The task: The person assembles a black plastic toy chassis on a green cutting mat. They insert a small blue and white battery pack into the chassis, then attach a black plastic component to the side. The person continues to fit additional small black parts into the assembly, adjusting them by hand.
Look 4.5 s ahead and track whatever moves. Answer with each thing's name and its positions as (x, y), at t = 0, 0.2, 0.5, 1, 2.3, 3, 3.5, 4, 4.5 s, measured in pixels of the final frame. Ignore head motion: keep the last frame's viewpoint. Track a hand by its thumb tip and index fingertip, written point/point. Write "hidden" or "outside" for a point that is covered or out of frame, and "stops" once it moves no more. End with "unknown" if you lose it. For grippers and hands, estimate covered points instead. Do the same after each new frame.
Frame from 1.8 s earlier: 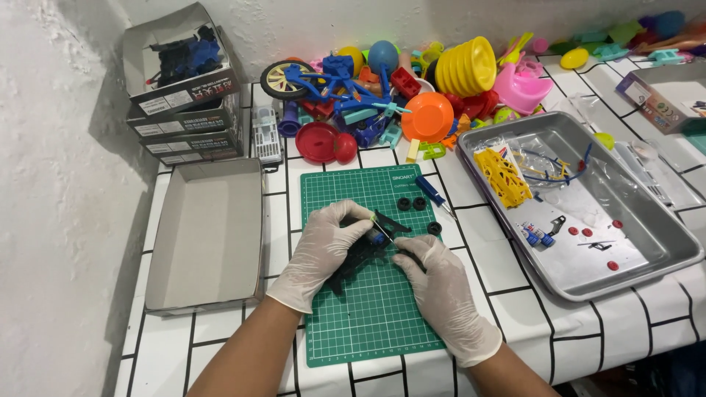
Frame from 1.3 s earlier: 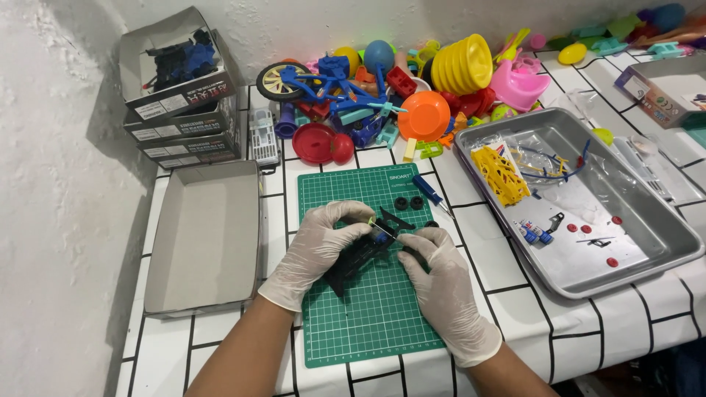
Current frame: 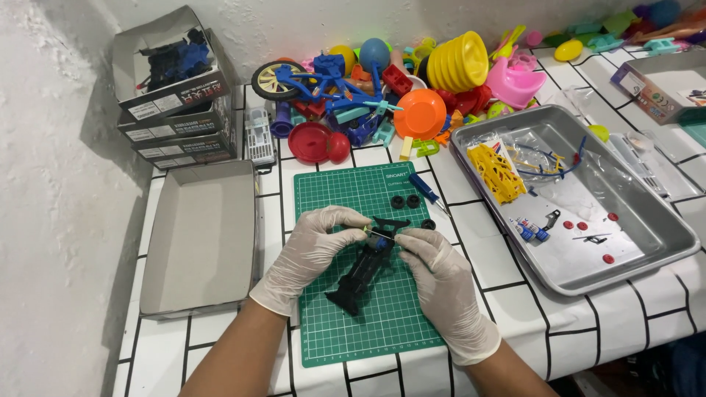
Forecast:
left hand: (367, 234)/(371, 225) (367, 236)/(370, 226) (367, 236)/(372, 228) (380, 249)/(385, 229) (373, 242)/(375, 202) (375, 252)/(385, 228) (376, 250)/(385, 227) (379, 244)/(384, 220) (372, 226)/(383, 221)
right hand: (403, 251)/(396, 239) (403, 254)/(396, 239) (403, 256)/(396, 242) (400, 255)/(396, 239) (405, 255)/(401, 238) (410, 252)/(414, 231) (415, 246)/(417, 228) (414, 249)/(418, 230) (406, 253)/(411, 231)

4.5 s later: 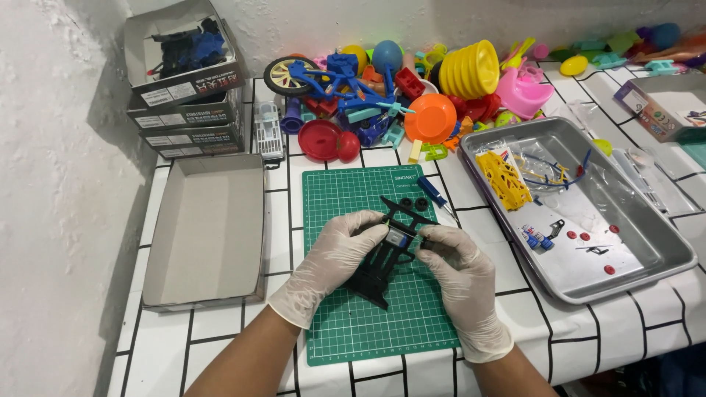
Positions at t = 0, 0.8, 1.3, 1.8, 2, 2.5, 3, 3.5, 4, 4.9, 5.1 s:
black toy car chassis: (385, 255) (386, 253) (387, 251) (390, 255) (386, 253) (386, 255) (387, 258) (374, 272) (389, 194) (338, 193) (337, 194)
metal axle with green gear and wheel: (402, 229) (403, 230) (405, 230) (409, 237) (406, 233) (407, 233) (407, 234) (400, 247) (428, 202) (351, 219) (351, 220)
left hand: (387, 226)/(397, 222) (388, 226)/(398, 220) (390, 226)/(399, 219) (393, 234)/(403, 221) (391, 228)/(401, 219) (392, 229)/(401, 222) (392, 230)/(401, 229) (388, 247)/(394, 234) (279, 172)/(303, 159) (340, 181)/(345, 174) (353, 189)/(348, 179)
right hand: (418, 255)/(425, 233) (423, 258)/(428, 234) (423, 256)/(429, 231) (427, 264)/(443, 241) (423, 260)/(435, 234) (422, 258)/(430, 236) (421, 257)/(427, 236) (409, 257)/(402, 232) (424, 211)/(423, 194) (424, 238)/(430, 206) (426, 239)/(422, 218)

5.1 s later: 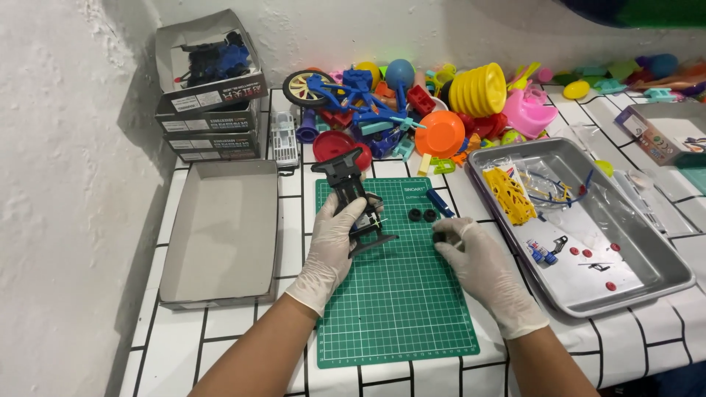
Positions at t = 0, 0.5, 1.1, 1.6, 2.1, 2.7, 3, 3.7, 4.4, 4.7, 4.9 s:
metal axle with green gear and wheel: (365, 227) (363, 224) (367, 226) (370, 225) (369, 225) (375, 227) (379, 228) (380, 229) stops
small black wheel: (439, 237) (406, 202) (392, 213) (392, 215) (390, 218) (392, 221) (391, 221) (400, 224) stops
left hand: (368, 198)/(364, 188) (362, 194)/(359, 185) (376, 195)/(371, 185) (381, 198)/(378, 188) (380, 199)/(376, 189) (381, 206)/(381, 194) (380, 206)/(380, 197) (393, 200)/(386, 189) (391, 207)/(387, 187) stops
right hand: (434, 249)/(431, 229) (412, 204)/(406, 194) (398, 215)/(391, 203) (398, 216)/(389, 204) (395, 223)/(388, 208) (397, 224)/(391, 215) (397, 224)/(392, 214) (408, 216)/(381, 223) (401, 220)/(388, 231) stops

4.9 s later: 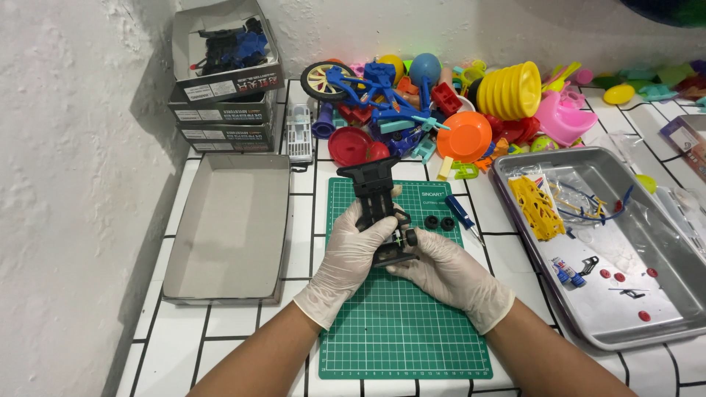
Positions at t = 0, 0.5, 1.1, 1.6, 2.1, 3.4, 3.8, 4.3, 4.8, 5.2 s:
left hand: (406, 215)/(403, 199) (404, 217)/(403, 190) (393, 203)/(388, 190) (383, 209)/(380, 199) (388, 213)/(386, 200) stops
right hand: (408, 230)/(397, 244) (404, 234)/(394, 242) (412, 223)/(397, 223) (408, 230)/(400, 214) (415, 221)/(404, 242) (415, 237)/(406, 225) (409, 241)/(401, 224) (414, 232)/(405, 237) (413, 235)/(405, 236) (412, 234)/(403, 228)

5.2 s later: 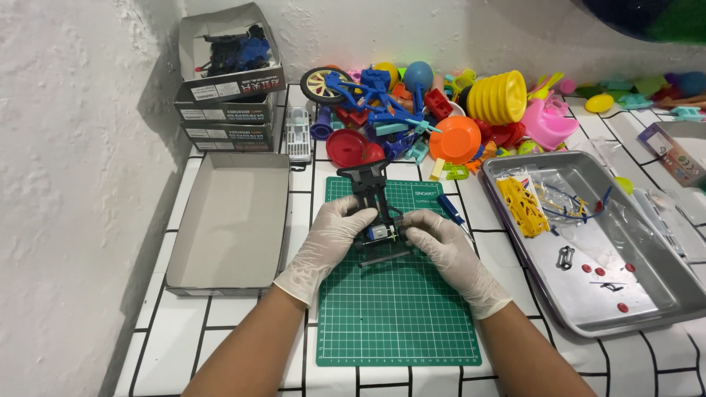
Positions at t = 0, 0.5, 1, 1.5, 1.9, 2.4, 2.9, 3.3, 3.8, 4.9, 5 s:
black toy car chassis: (374, 211) (377, 213) (377, 213) (377, 213) (379, 213) (378, 213) (378, 213) (385, 224) (392, 219) (382, 216) (380, 215)
metal axle with green gear and wheel: (383, 238) (383, 242) (383, 242) (384, 242) (383, 243) (382, 243) (382, 243) (388, 252) (394, 247) (385, 243) (384, 241)
small black wheel: (403, 233) (403, 237) (404, 239) (405, 238) (404, 240) (402, 237) (402, 238) (409, 251) (416, 245) (407, 239) (407, 240)
left hand: (389, 211)/(387, 199) (390, 213)/(389, 204) (391, 214)/(389, 204) (392, 213)/(390, 203) (391, 213)/(389, 204) (389, 213)/(388, 203) (391, 213)/(389, 205) (403, 223)/(401, 215) (393, 213)/(397, 212) (377, 198)/(403, 200) (377, 197)/(404, 198)
right hand: (408, 228)/(398, 223) (408, 230)/(400, 238) (408, 229)/(400, 237) (408, 224)/(401, 242) (405, 233)/(397, 235) (399, 239)/(394, 232) (402, 237)/(398, 237) (409, 228)/(400, 230) (413, 221)/(409, 232) (424, 214)/(428, 213) (423, 212)/(427, 209)

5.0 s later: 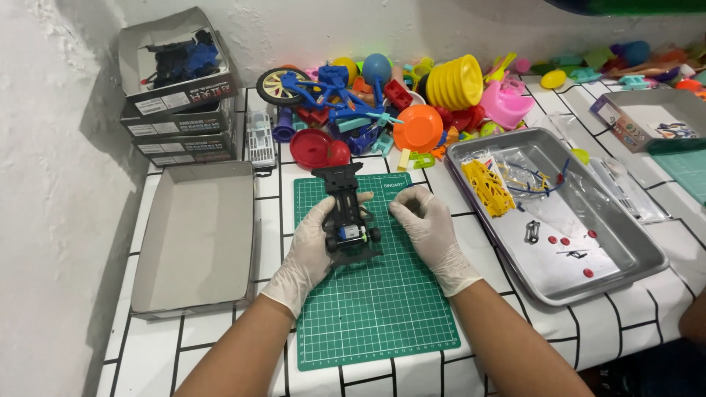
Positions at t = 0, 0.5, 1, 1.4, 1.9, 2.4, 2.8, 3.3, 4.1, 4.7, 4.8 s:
black toy car chassis: (346, 213) (334, 211) (330, 208) (333, 208) (320, 203) (328, 204) (333, 203) (346, 207) (344, 207) (353, 212) (354, 212)
metal axle with green gear and wheel: (353, 239) (344, 235) (339, 233) (343, 232) (333, 225) (340, 227) (344, 226) (354, 228) (351, 227) (355, 238) (355, 237)
small black wheel: (375, 235) (365, 229) (361, 227) (363, 227) (353, 215) (360, 220) (364, 218) (374, 222) (372, 221) (377, 234) (377, 234)
left hand: (340, 196)/(368, 194) (324, 196)/(355, 189) (319, 192)/(354, 184) (317, 192)/(351, 186) (307, 191)/(336, 181) (313, 190)/(346, 181) (319, 185)/(347, 179) (334, 190)/(359, 183) (329, 182)/(350, 185) (357, 186)/(363, 192) (357, 191)/(364, 193)
right hand: (391, 205)/(395, 202) (462, 183)/(460, 167) (404, 218)/(399, 195) (403, 211)/(393, 196) (396, 220)/(384, 208) (394, 221)/(386, 214) (397, 223)/(387, 220) (401, 221)/(384, 224) (398, 222)/(386, 219) (381, 215)/(378, 211) (379, 216)/(376, 215)

